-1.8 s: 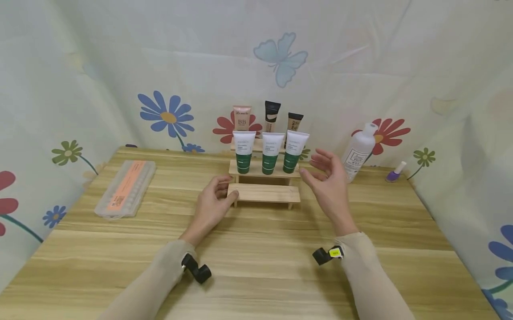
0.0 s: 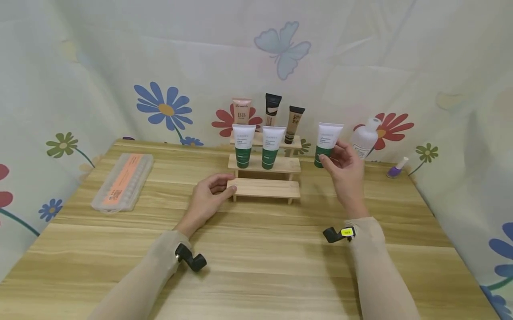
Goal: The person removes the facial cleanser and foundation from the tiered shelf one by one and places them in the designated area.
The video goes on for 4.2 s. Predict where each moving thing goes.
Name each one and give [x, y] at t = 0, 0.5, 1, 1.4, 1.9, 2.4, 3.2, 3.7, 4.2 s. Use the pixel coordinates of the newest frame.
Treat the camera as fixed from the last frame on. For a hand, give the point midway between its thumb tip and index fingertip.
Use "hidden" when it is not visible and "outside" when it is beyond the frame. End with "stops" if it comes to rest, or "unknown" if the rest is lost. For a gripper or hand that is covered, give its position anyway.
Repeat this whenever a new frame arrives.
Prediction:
white and green facial cleanser tube: [326, 145] [380, 151] [416, 172] [412, 190] [401, 198] [400, 201] stops
right hand: [318, 149] [369, 155] [403, 174] [403, 190] [393, 197] [394, 198] [405, 194] [404, 165] [341, 140]

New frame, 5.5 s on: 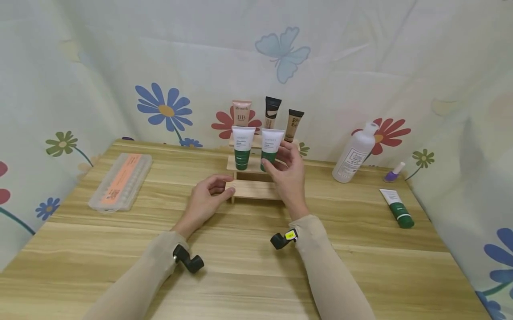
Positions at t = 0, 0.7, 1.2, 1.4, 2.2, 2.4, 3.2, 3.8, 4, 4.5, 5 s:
white and green facial cleanser tube: [270, 149] [279, 146] [318, 145] [339, 149] [380, 177] [379, 186] [365, 203] [366, 206] [368, 207] stops
right hand: [265, 151] [274, 148] [312, 147] [332, 149] [372, 177] [372, 186] [360, 199] [363, 199] [364, 199] [371, 197] [380, 190]

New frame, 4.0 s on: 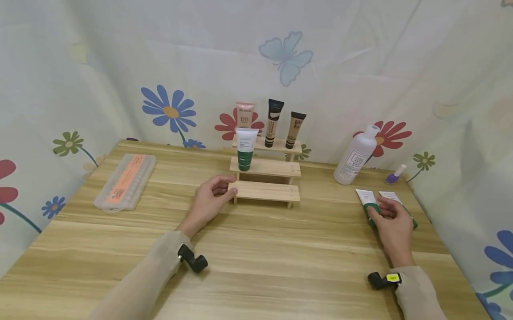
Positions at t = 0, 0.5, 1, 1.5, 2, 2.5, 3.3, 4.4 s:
white and green facial cleanser tube: [246, 149] [246, 149] [246, 149] [246, 149] [246, 149] [246, 149] [246, 149] [281, 139]
right hand: [366, 201] [372, 198] [381, 191] [344, 168] [298, 153] [259, 147] [242, 147] [277, 139]

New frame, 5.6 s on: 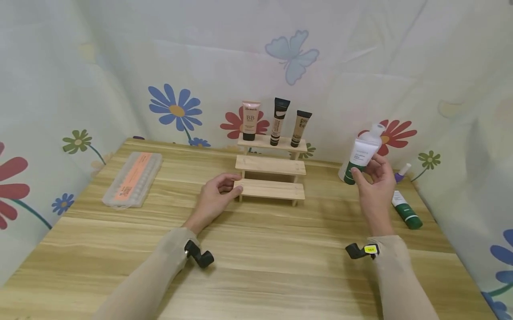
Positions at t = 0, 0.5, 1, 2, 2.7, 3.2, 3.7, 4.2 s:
white and green facial cleanser tube: [359, 162] [357, 182] [346, 193] [340, 201] stops
right hand: [352, 160] [350, 179] [338, 188] [338, 192] [345, 184] [341, 162] [313, 137] [297, 129]

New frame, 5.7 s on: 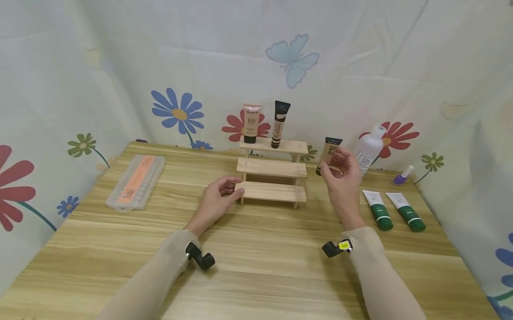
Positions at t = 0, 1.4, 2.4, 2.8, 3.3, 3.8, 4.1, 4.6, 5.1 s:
short tan foundation tube with black cap: [327, 156] [421, 217] [427, 258] [430, 259] [432, 260] [432, 263] stops
right hand: [321, 155] [411, 214] [419, 252] [421, 250] [429, 240] [415, 220] [383, 192] [328, 151] [286, 131]

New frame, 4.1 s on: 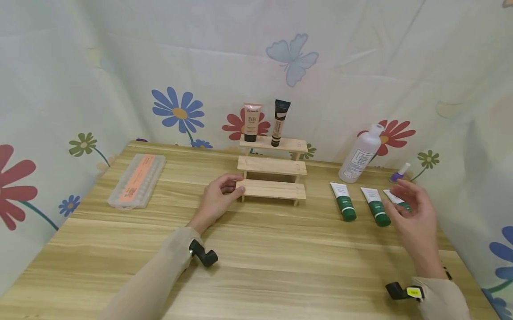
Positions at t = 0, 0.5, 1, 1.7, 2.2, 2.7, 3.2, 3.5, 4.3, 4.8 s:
slim black and beige foundation tube: [279, 123] [279, 123] [279, 123] [278, 123] [286, 124] [304, 134] [329, 161] [359, 177] [404, 220] [401, 243]
right hand: [381, 189] [327, 149] [286, 130] [273, 127] [279, 126] [296, 139] [322, 164] [350, 179] [393, 219] [392, 239]

